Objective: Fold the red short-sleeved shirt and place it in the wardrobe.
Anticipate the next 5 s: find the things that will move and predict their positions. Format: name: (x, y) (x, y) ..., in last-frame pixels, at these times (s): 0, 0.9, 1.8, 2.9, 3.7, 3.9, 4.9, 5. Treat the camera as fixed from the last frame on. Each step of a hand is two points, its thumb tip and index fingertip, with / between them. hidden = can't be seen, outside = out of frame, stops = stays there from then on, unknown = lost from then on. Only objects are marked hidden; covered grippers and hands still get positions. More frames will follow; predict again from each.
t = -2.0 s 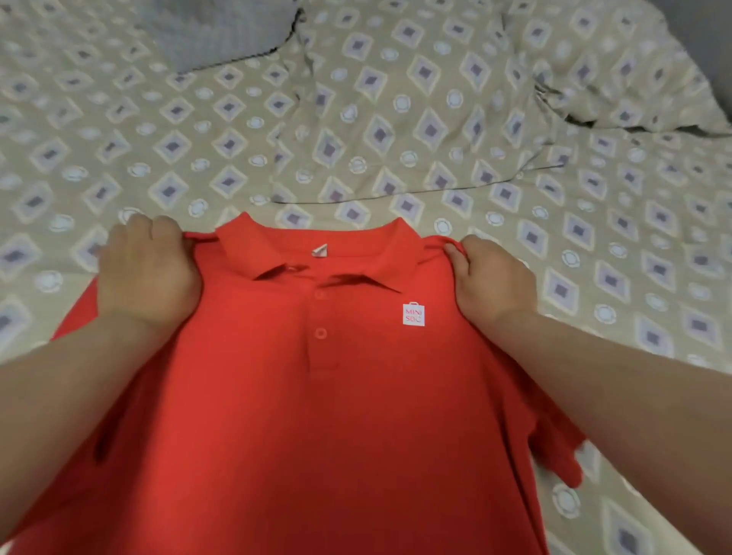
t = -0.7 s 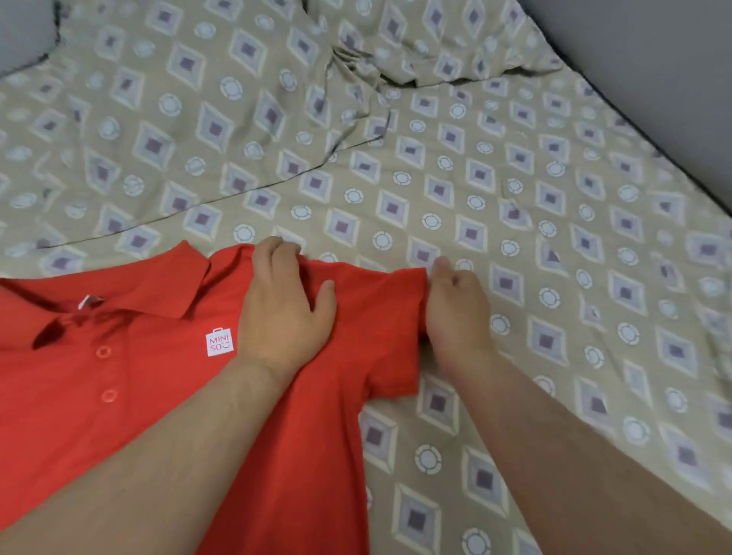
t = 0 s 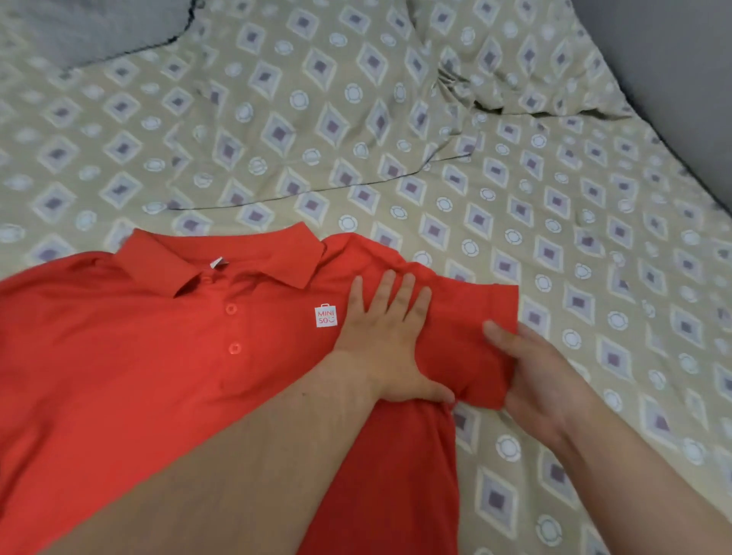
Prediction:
red polo shirt: (252, 458) (252, 457) (195, 526) (152, 494) (124, 538) (193, 493) outside outside
left hand: (454, 389)/(425, 280) (441, 364)/(407, 279) outside outside outside (76, 371)/(79, 330) outside outside
right hand: (475, 330)/(462, 317) (477, 324)/(482, 279) (43, 415)/(73, 344) (37, 415)/(83, 335) (81, 467)/(91, 399) (208, 488)/(218, 418) outside outside

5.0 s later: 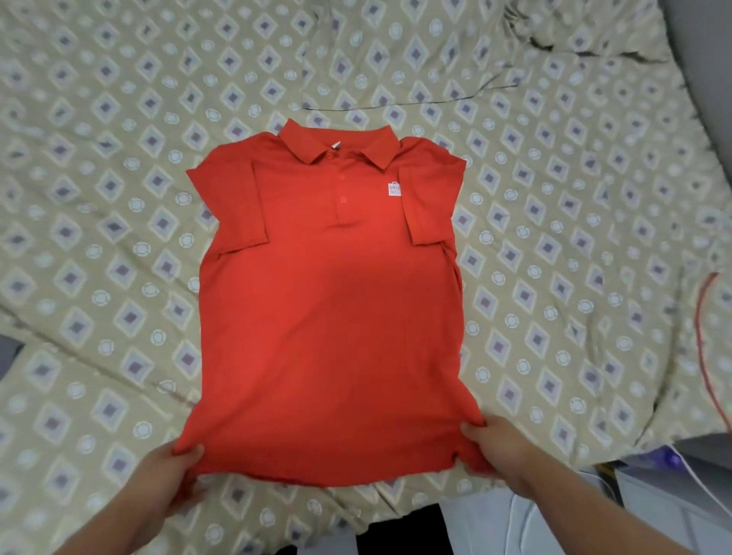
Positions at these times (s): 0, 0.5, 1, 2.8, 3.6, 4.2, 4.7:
red polo shirt: (334, 309) (334, 270) (336, 234) (318, 230) (319, 235) (319, 237) (321, 241)
left hand: (202, 457)/(204, 457) (188, 327)/(188, 312) (185, 177)/(195, 176) (178, 185)/(181, 183) (200, 235)/(209, 238) (218, 259)/(225, 260) (244, 171)/(236, 178)
right hand: (461, 432)/(455, 431) (476, 313)/(464, 298) (481, 166)/(473, 177) (467, 177)/(446, 165) (442, 242)/(435, 242) (424, 243)/(417, 251) (404, 161)/(404, 166)

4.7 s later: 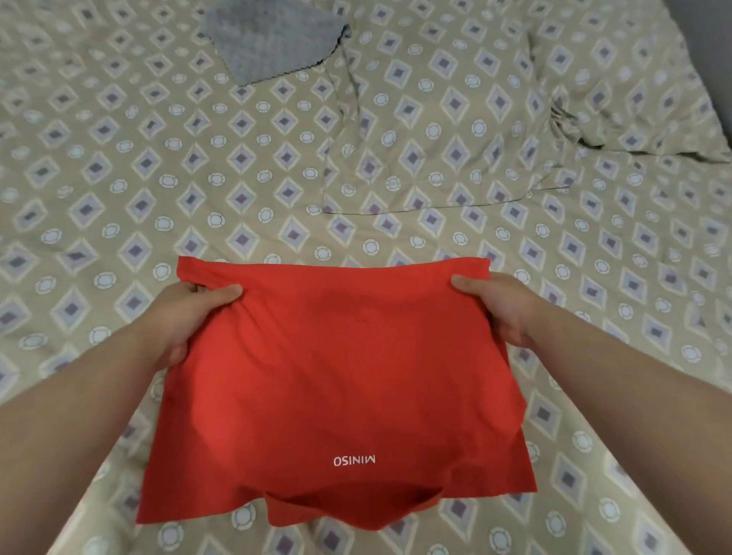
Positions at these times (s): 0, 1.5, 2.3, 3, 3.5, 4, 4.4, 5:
red polo shirt: (341, 383) (337, 367) (336, 373) (327, 367) (277, 357) (246, 368) (225, 381) (255, 495)
left hand: (246, 293)/(236, 296) (247, 468)/(243, 429) (282, 446)/(245, 429) (396, 439)/(376, 376) (252, 356)/(267, 348) (191, 279)/(195, 242) (162, 401)/(154, 404) outside
right hand: (449, 280)/(447, 282) (426, 445)/(435, 448) (442, 430)/(449, 447) (457, 389)/(459, 349) (295, 408)/(300, 341) (170, 426)/(190, 346) (287, 406)/(300, 379) outside

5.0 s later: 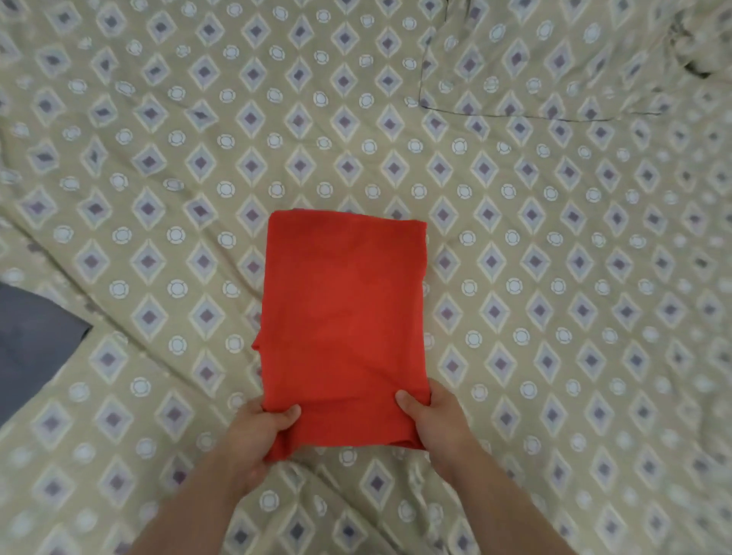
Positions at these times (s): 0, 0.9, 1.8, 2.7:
red polo shirt: (345, 330) (356, 283) (365, 286) hidden
left hand: (301, 411)/(303, 399) (326, 270)/(297, 226) (320, 264)/(309, 252) unknown
right hand: (397, 390)/(399, 385) (401, 266)/(400, 270) (431, 252)/(429, 262) unknown

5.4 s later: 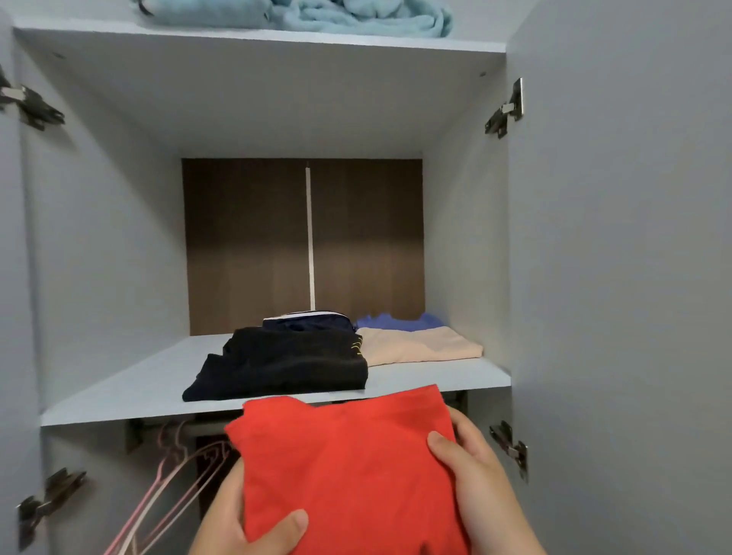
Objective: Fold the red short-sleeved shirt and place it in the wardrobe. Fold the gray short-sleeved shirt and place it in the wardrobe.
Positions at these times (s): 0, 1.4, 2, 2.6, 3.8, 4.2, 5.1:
red polo shirt: (349, 481) (416, 333) (414, 340) (415, 328) hidden hidden hidden
left hand: (306, 512)/(263, 435) (399, 325)/(396, 322) (411, 326)/(403, 327) (419, 331)/(413, 334) unknown
right hand: (422, 441)/(414, 411) (442, 312)/(439, 302) (417, 316)/(428, 321) (442, 339)/(446, 332) unknown

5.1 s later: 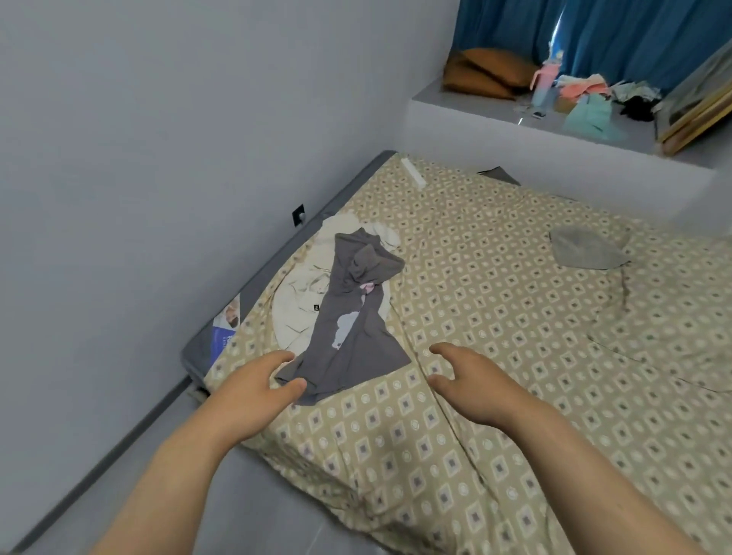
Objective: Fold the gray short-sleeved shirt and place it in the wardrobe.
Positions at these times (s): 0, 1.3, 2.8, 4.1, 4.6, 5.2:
gray printed T-shirt: (349, 320) (349, 316) (348, 366) (328, 329) (360, 253) (614, 224)
left hand: (303, 376)/(297, 347) (311, 359)/(307, 358) (320, 337)/(320, 339) (289, 276)/(291, 272) (348, 148)/(344, 142) outside
right hand: (429, 372)/(429, 342) (382, 344)/(384, 353) (365, 354)/(348, 346) (364, 282)/(360, 282) (475, 198)/(468, 197) outside

